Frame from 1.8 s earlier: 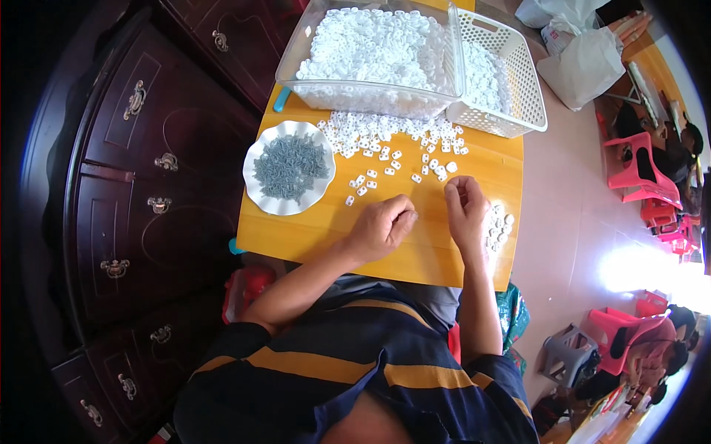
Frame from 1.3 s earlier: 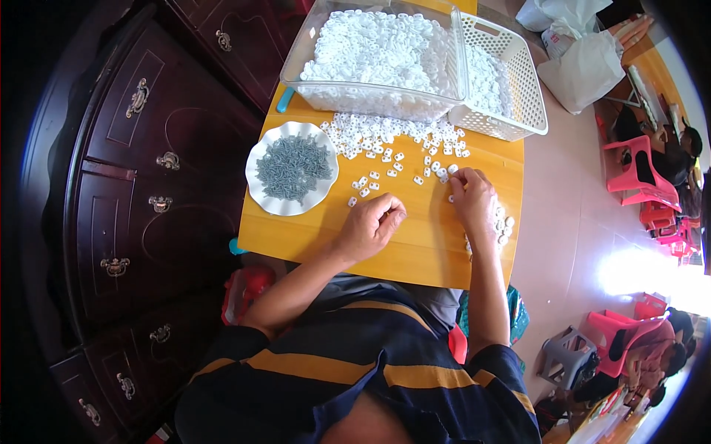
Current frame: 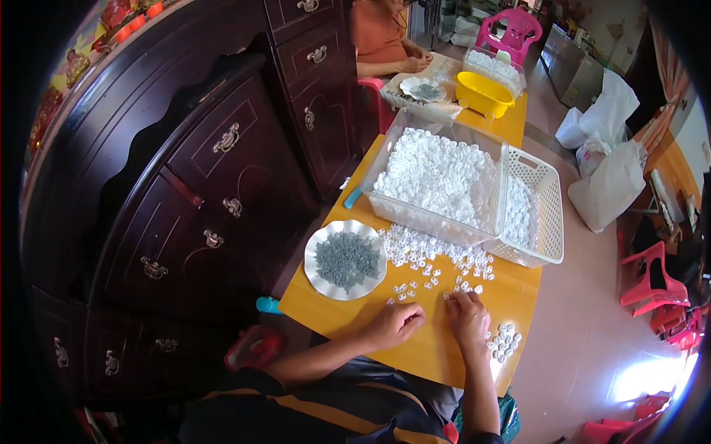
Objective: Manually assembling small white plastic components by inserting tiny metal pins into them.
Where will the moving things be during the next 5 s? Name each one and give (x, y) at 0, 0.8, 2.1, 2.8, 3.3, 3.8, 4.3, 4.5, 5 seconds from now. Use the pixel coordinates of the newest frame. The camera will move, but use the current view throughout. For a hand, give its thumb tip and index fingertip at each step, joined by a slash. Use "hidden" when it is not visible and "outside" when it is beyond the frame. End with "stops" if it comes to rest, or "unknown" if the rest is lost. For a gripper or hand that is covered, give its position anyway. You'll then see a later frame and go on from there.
small white two-hole plastic piece: (447, 296) hidden (439, 329) (437, 330) (436, 329) (437, 330) (437, 329) (436, 329) (449, 333)
left hand: (422, 319)/(420, 319) (418, 316)/(413, 317) (434, 322)/(432, 322) (435, 322)/(432, 324) (435, 321)/(431, 323) (434, 324)/(430, 326) (434, 322)/(430, 325) (434, 323)/(430, 325) (444, 315)/(444, 315)
right hand: (452, 301)/(454, 298) (447, 294)/(451, 292) (442, 330)/(441, 325) (440, 331)/(443, 327) (439, 330)/(443, 328) (439, 331)/(443, 328) (439, 330)/(443, 329) (438, 330)/(442, 328) (451, 334)/(453, 331)

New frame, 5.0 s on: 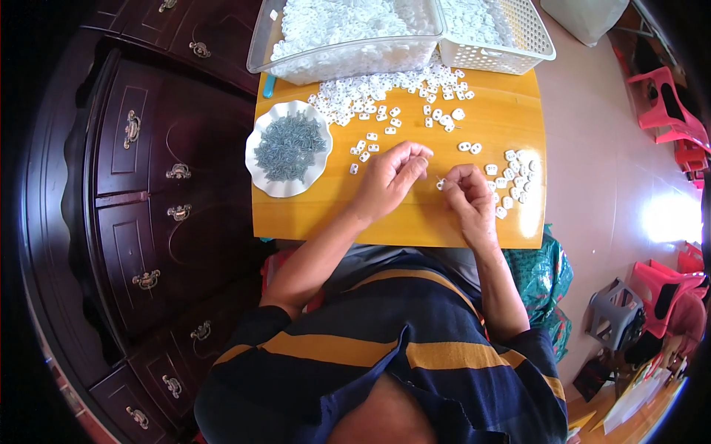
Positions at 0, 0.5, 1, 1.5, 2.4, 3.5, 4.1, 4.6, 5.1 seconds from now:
small white two-hole plastic piece: (441, 184) (481, 182) (480, 174) (461, 171) (446, 172) (434, 174) (431, 175) (428, 178) (424, 178)
rounded white plastic cap: (464, 147) (464, 147) (451, 157) (436, 168) (416, 171) (410, 168) (413, 171) (417, 174) (420, 174)
left hand: (427, 164)/(427, 163) (466, 151)/(467, 140) (454, 154)/(449, 153) (434, 173)/(441, 164) (416, 177)/(419, 167) (411, 172)/(414, 163) (414, 178)/(415, 165) (417, 181)/(420, 167) (419, 188)/(424, 161)
right hand: (446, 184)/(447, 180) (481, 187)/(485, 177) (481, 174)/(482, 174) (460, 173)/(459, 169) (445, 174)/(439, 167) (436, 176)/(434, 168) (432, 178)/(430, 172) (428, 179)/(426, 173) (427, 179)/(420, 180)

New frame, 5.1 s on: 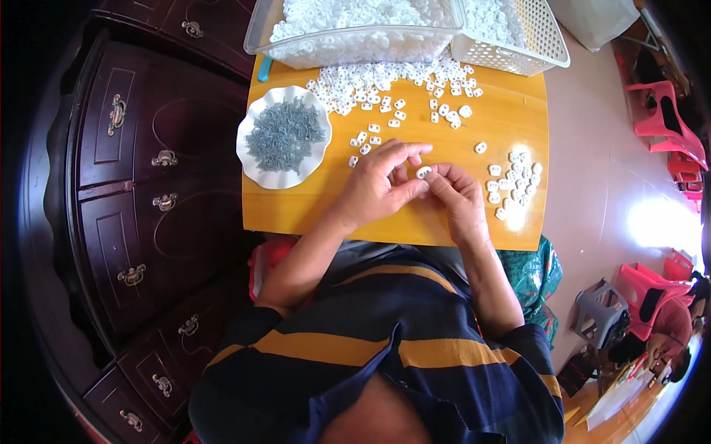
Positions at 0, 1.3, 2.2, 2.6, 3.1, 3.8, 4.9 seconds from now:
small white two-hole plastic piece: (425, 174) (428, 176) (428, 175) (429, 172) (430, 171) (420, 184) (432, 189)
rounded white plastic cap: (423, 171) (428, 170) (429, 169) (431, 166) (432, 167) (421, 178) (432, 186)
left hand: (421, 185)/(428, 158) (429, 183)/(434, 160) (430, 186)/(434, 165) (429, 183)/(421, 178) (429, 178)/(421, 182) (422, 196)/(429, 171) (433, 200)/(440, 180)
right hand: (429, 175)/(421, 176) (439, 170)/(425, 173) (440, 172)/(428, 178) (441, 170)/(430, 174) (442, 170)/(431, 175) (431, 180)/(422, 188) (440, 186)/(433, 195)

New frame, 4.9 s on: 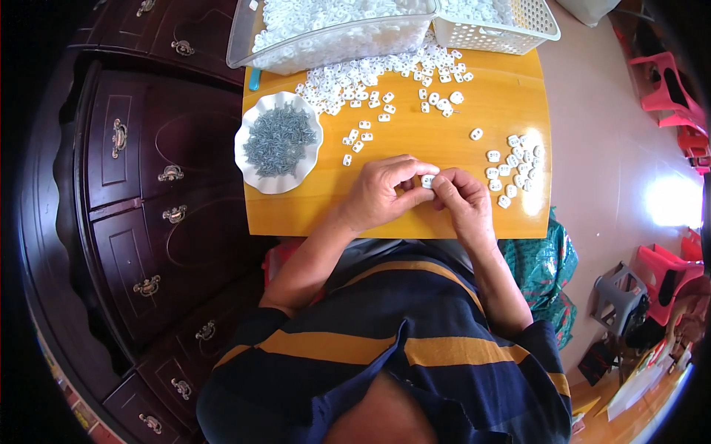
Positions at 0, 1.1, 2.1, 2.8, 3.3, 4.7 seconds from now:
small white two-hole plastic piece: (390, 109) (390, 109) hidden (411, 133) (434, 183) (433, 188)
left hand: (430, 193)/(435, 173) (455, 119)/(453, 119) (365, 195)/(365, 192) (374, 189)/(375, 181) (423, 174)/(426, 160) (424, 179)/(430, 161)
right hand: (437, 179)/(431, 188) (519, 178)/(522, 183) (396, 106)/(404, 106) (415, 138)/(424, 138) (441, 183)/(439, 175) (439, 186)/(442, 177)

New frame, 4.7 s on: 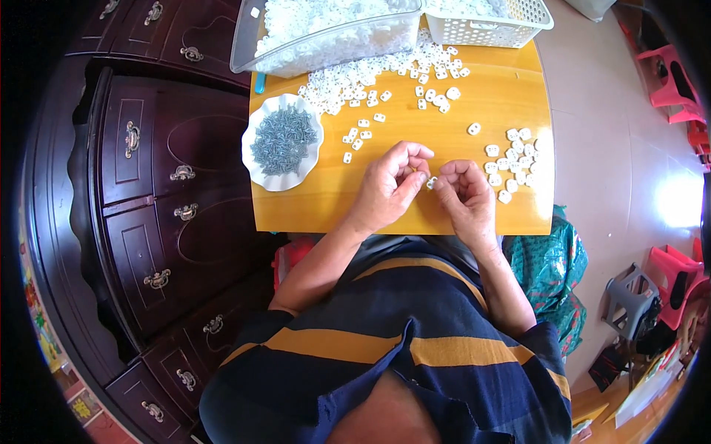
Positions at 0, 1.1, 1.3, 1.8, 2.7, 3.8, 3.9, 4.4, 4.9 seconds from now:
rounded white plastic cap: (473, 129) (473, 129) (475, 126) (461, 137) (429, 161) (433, 170) (433, 168) (434, 159) (429, 162)
small white two-hole plastic piece: (431, 183) (474, 179) (478, 177) (477, 170) (444, 174) (435, 179) (432, 178) (435, 167) (431, 167)
left hand: (423, 174)/(428, 157) (473, 128)/(468, 118) (477, 131)/(471, 127) (452, 141)/(450, 140) (433, 153)/(439, 153) (437, 159)/(435, 148) (437, 159)/(434, 145) (437, 177)/(434, 149) (431, 175)/(430, 156)
right hand: (438, 182)/(441, 172) (480, 180)/(489, 173) (484, 179)/(492, 170) (482, 172)/(491, 164) (449, 174)/(457, 163) (438, 172)/(436, 171) (439, 171)/(435, 173) (446, 161)/(437, 163) (446, 160)/(432, 169)

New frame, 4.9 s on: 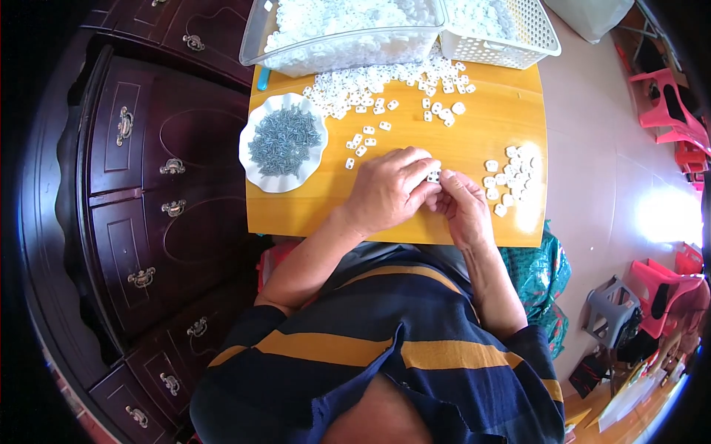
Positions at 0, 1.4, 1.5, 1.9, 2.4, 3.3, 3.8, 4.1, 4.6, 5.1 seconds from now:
small white plastic piece: hidden hidden hidden hidden hidden (445, 129) (438, 130) (437, 133) (449, 135) (443, 144)
left hand: (434, 186)/(434, 167) (298, 152)/(289, 134) (299, 152)/(288, 133) (309, 147)/(301, 131) (301, 142)/(299, 142) (296, 143)/(291, 145) (391, 138)/(384, 139) (408, 135)/(400, 138) stops
right hand: (448, 172)/(434, 180) (516, 164)/(517, 173) (523, 166)/(524, 175) (521, 166)/(524, 172) (464, 131)/(462, 118) (447, 132)/(446, 121) (442, 132)/(443, 127) (442, 135)/(440, 130) (459, 138)/(458, 130) (452, 146)/(452, 139)

